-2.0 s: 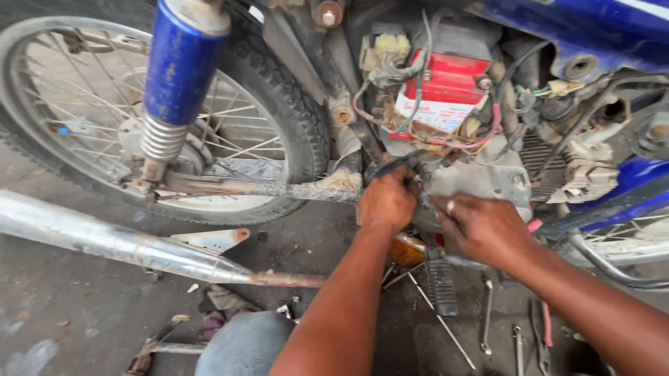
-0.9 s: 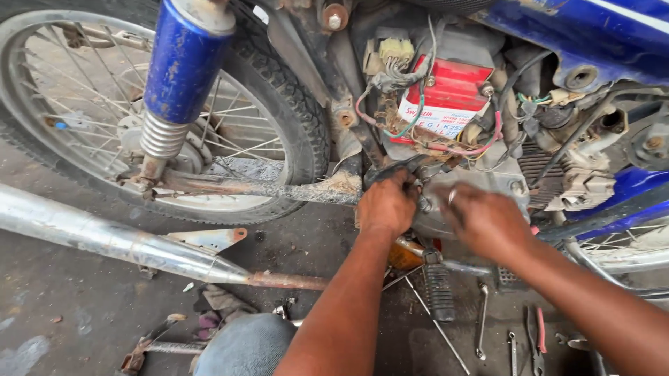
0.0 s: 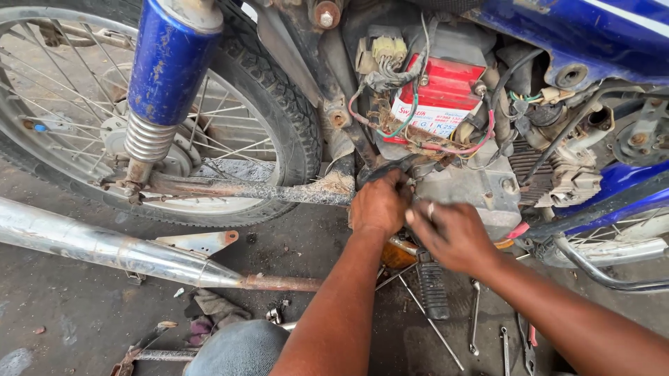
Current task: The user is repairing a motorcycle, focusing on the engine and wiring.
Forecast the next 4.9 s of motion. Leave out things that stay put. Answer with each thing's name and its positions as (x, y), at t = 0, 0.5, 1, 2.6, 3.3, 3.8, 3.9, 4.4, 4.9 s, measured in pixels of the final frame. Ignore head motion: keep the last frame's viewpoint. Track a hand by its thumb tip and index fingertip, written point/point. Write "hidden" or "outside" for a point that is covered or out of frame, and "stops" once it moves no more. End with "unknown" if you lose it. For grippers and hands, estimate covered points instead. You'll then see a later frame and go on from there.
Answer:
red-handled pliers: (527, 343) (527, 343) (527, 343) (527, 343) (520, 325) (553, 318) (573, 335) (534, 237) (530, 222)
left hand: (409, 189)/(404, 176) (408, 185)/(405, 176) (410, 183)/(405, 176) (368, 357)/(361, 346) unknown
right hand: (412, 217)/(417, 216) (430, 181)/(427, 175) (427, 178)/(426, 172) (594, 353)/(585, 342) (523, 343)/(525, 345) (576, 334)/(588, 343) (610, 338)/(614, 336) (545, 334)/(555, 289) (531, 288)/(536, 268)

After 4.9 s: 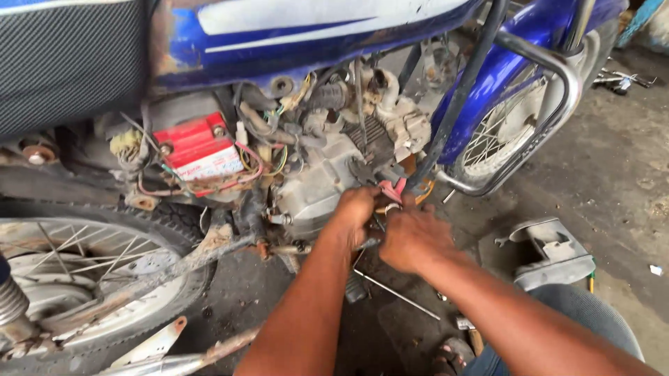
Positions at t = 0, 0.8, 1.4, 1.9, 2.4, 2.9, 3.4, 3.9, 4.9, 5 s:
red-handled pliers: (377, 184) (376, 177) (389, 149) (446, 213) (479, 267) (457, 264) stops
left hand: (378, 190)/(394, 195) (381, 184)/(397, 188) (357, 167)/(344, 155) (346, 162)/(339, 162) (355, 162)/(335, 163) (355, 159)/(338, 158) (350, 172)/(336, 175) (314, 288)/(302, 285) (303, 279)/(296, 274) (304, 279)/(296, 274)
right hand: (387, 244)/(394, 221) (402, 232)/(405, 221) (430, 137)/(436, 136) (492, 215)/(469, 200) (492, 292)/(498, 301) (462, 237)/(468, 246) (357, 147)/(360, 142) (330, 168)/(340, 159) (332, 167)/(338, 162) (329, 168)/(333, 161)

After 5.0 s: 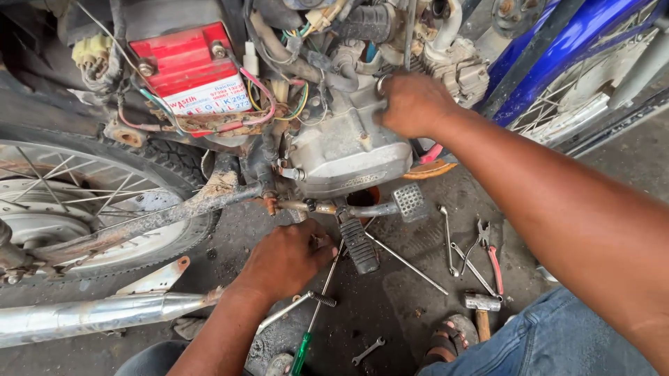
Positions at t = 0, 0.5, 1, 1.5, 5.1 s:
oil dipstick with grey cap: hidden hidden (566, 160) outside hidden
right hand: (377, 121)/(381, 114) (382, 126)/(382, 109) (598, 167)/(607, 142) outside unknown

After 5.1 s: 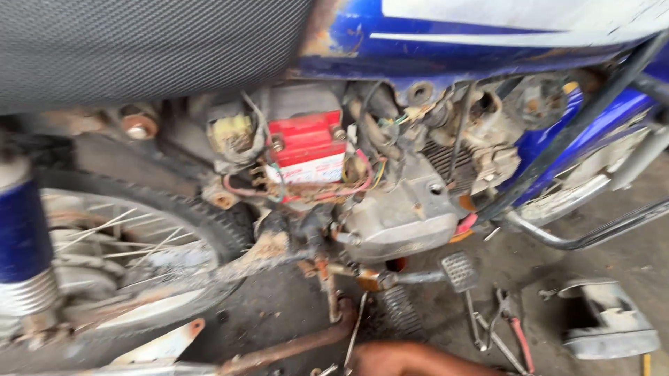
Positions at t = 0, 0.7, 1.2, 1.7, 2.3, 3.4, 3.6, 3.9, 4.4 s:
long T-handle socket wrench: hidden hidden outside (387, 300) (386, 338) (430, 278) (434, 280) (445, 279) (446, 265)

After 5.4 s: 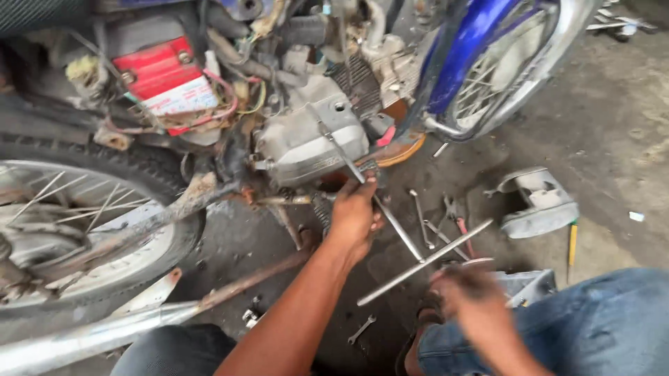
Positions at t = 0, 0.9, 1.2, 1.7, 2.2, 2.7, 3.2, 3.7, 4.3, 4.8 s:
long T-handle socket wrench: (370, 190) (372, 193) (378, 207) (399, 187) (396, 181) (398, 177) (396, 165) (407, 169) (409, 179) (426, 183)
left hand: (373, 175)/(377, 174) (368, 176)/(372, 173) (372, 181)/(377, 181) (396, 162)/(400, 161) (451, 178)/(403, 154) (532, 232)/(498, 224) (453, 199)/(455, 208) (424, 169)/(422, 166) (420, 165)/(417, 159) (420, 158)/(421, 165)
right hand: (422, 308)/(422, 304) (421, 315)/(431, 266) (426, 354)/(421, 345) (426, 273)/(448, 244) (432, 224)/(421, 228) (427, 224)/(412, 228) (455, 214)/(450, 197) (474, 252)/(469, 251) (448, 285)/(446, 243) (470, 275)/(462, 264)

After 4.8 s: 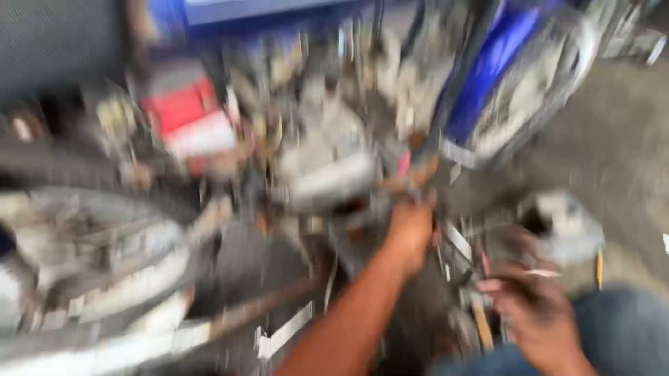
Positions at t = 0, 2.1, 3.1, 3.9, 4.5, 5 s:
long T-handle socket wrench: (437, 221) (437, 234) (331, 261) (323, 256) (328, 261) (330, 259)
left hand: (430, 198)/(431, 204) (435, 215)/(440, 223) (332, 249)/(334, 246) (428, 294)/(419, 303) (342, 263)/(342, 254) (338, 257)/(338, 245)
right hand: (484, 316)/(475, 304) (509, 346)/(492, 361) (358, 304)/(339, 307) (346, 371)/(346, 361) (423, 297)/(450, 256) (383, 374)/(379, 334)

